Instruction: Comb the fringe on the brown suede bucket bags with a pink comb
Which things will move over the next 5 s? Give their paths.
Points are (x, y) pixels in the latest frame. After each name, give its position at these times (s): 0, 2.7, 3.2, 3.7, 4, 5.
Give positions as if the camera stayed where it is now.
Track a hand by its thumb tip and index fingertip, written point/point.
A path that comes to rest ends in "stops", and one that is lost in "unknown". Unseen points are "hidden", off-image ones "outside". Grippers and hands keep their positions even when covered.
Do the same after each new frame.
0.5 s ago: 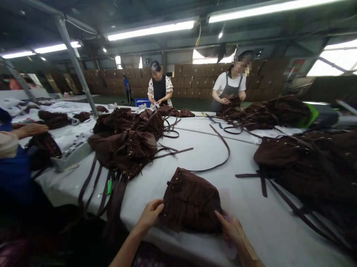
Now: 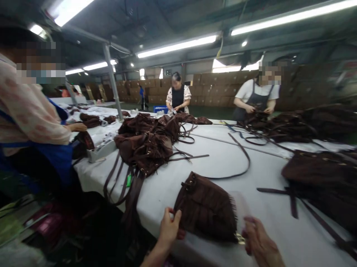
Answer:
brown suede fringed bucket bag: (205, 209) (189, 207) (193, 205) stops
pink comb: hidden (185, 199) (189, 194) (201, 205) (205, 209) (229, 210)
left hand: (178, 208)/(177, 211) (192, 163)/(193, 165) unknown

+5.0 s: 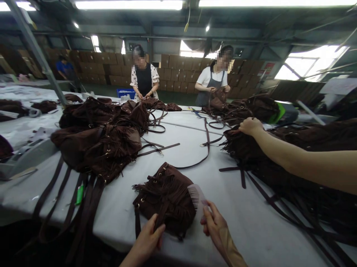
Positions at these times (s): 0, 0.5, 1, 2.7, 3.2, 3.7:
brown suede fringed bucket bag: (166, 200) (171, 198) (171, 199) (178, 185) (168, 193) (166, 193)
pink comb: (198, 199) (164, 233) (182, 241) hidden (220, 213) (191, 186)
left hand: (165, 221)/(164, 219) (159, 193)/(157, 208) (173, 220)/(166, 219) (192, 166)/(187, 167) (165, 179)/(166, 182) (175, 209)/(170, 191)
right hand: (203, 205)/(201, 201) (177, 238)/(173, 240) (200, 236)/(189, 231) unknown

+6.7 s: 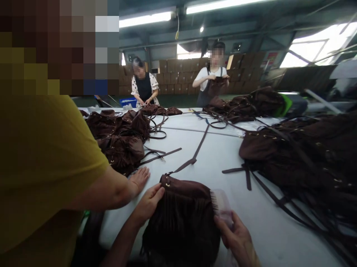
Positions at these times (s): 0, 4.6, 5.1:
brown suede fringed bucket bag: (181, 221) (191, 236) (191, 213)
pink comb: (221, 208) (196, 231) hidden
left hand: (166, 191)/(171, 188) (191, 204)/(196, 232) (195, 200)/(194, 211)
right hand: (217, 218)/(221, 217) (202, 229)/(200, 239) unknown

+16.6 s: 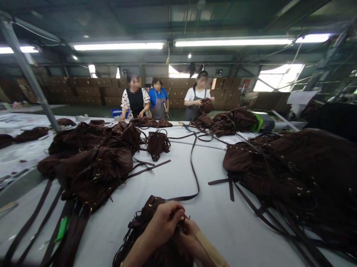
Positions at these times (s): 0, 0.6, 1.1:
pink comb: (191, 234) (187, 226) (202, 238)
left hand: (181, 207)/(182, 209) (192, 232)/(192, 242) unknown
right hand: (171, 224)/(170, 221) (190, 220)/(184, 234) (207, 237)/(198, 232)

